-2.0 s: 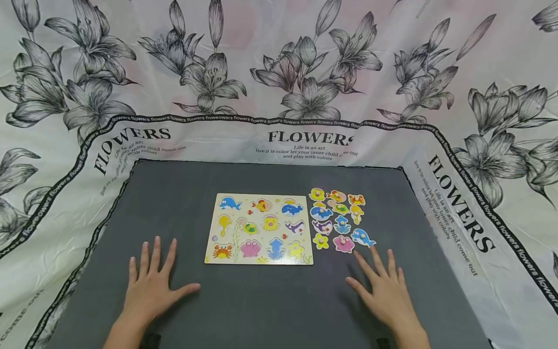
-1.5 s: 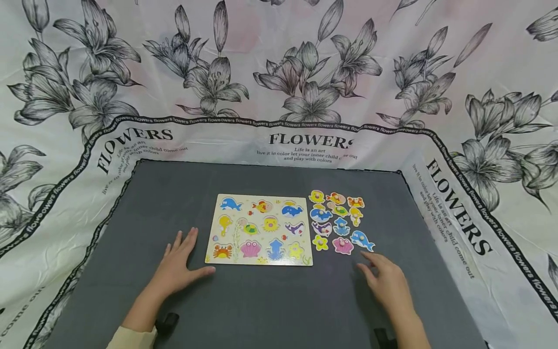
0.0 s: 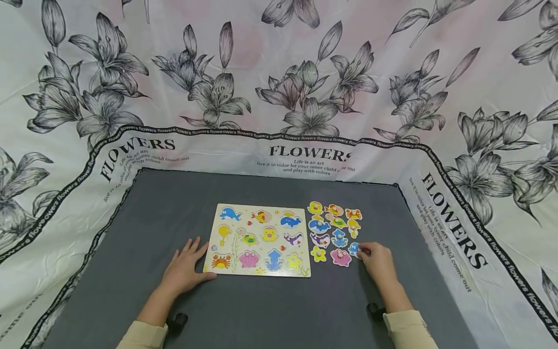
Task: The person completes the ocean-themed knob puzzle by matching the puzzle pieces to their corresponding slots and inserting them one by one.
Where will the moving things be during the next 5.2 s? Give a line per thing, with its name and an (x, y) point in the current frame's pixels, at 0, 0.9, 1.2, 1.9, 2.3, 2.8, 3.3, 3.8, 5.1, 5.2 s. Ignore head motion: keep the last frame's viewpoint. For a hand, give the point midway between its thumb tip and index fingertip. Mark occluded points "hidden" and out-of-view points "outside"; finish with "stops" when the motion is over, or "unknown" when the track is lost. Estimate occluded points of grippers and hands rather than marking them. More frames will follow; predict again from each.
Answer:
light blue shark puzzle piece: (357, 250) (353, 240) (349, 236) (332, 226) (322, 222) (312, 218) (301, 213) (286, 210) (249, 204) (247, 204)
right hand: (362, 248) (359, 238) (355, 234) (338, 224) (329, 220) (318, 217) (306, 214) (291, 210) (255, 205) (252, 205)

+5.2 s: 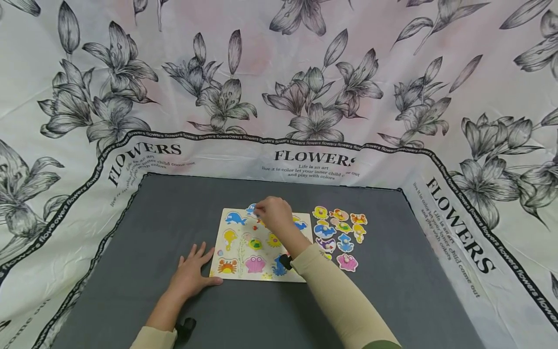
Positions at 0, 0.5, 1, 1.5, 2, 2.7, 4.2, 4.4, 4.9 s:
light blue shark puzzle piece: (253, 208) (246, 209) (238, 212) (233, 216) stops
right hand: (258, 210) (250, 209) (244, 210) (239, 212) (238, 216) (238, 215) (283, 201) (292, 199) (316, 198)

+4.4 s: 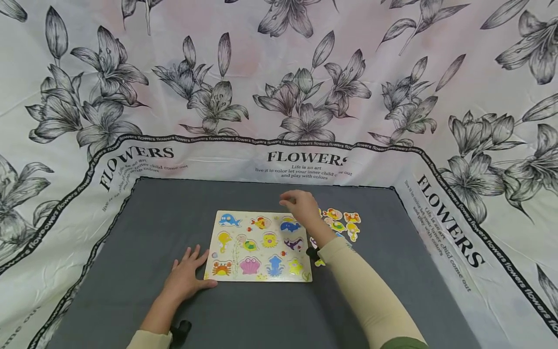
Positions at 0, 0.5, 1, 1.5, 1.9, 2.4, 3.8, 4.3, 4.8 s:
red and yellow fish puzzle piece: (333, 214) (333, 214) (333, 214) (331, 212) (331, 213) (327, 206) (283, 197) (269, 205) (261, 212)
right hand: (284, 199) (309, 198) (330, 200) (336, 210) (335, 210) (331, 204) (286, 196) (274, 203) (265, 211)

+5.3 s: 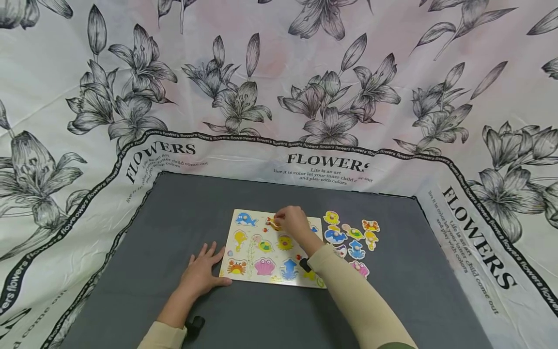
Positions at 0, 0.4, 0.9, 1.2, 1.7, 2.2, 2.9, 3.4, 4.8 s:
blue whale puzzle piece with yellow spout: (335, 236) (335, 236) (335, 236) (335, 236) (335, 236) (335, 236) (335, 236) (337, 236) (312, 222)
right hand: (279, 219) (279, 222) (282, 213) (291, 204) (313, 198) (333, 207) (338, 229) (337, 232) (316, 219)

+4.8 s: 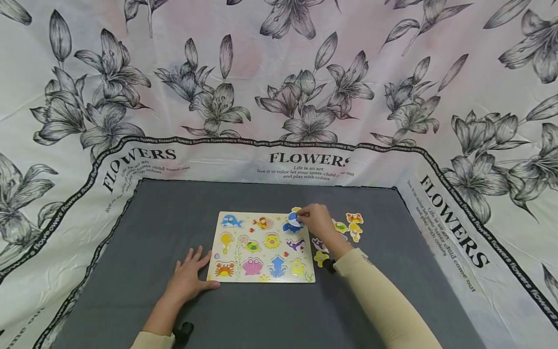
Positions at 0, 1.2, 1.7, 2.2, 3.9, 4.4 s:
yellow seahorse puzzle piece: (355, 232) (355, 232) (355, 232) hidden (354, 230) (342, 221)
right hand: (301, 215) (294, 224) (301, 218) (330, 215) (357, 227) (344, 218)

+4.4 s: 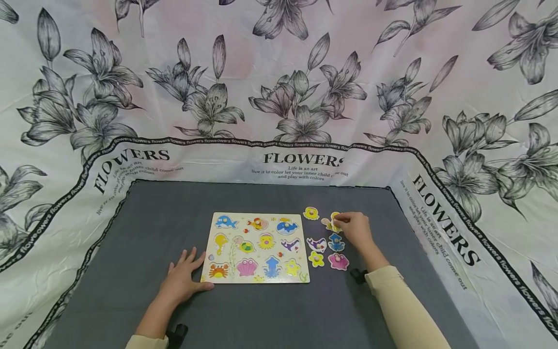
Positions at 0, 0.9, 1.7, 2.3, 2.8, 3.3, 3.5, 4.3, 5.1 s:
yellow seahorse puzzle piece: (336, 221) (303, 216) (269, 217) (242, 224) (223, 237) (219, 245) stops
right hand: (338, 218) (305, 215) (271, 216) (244, 223) (225, 234) (222, 242) (222, 243) (238, 230) (280, 218)

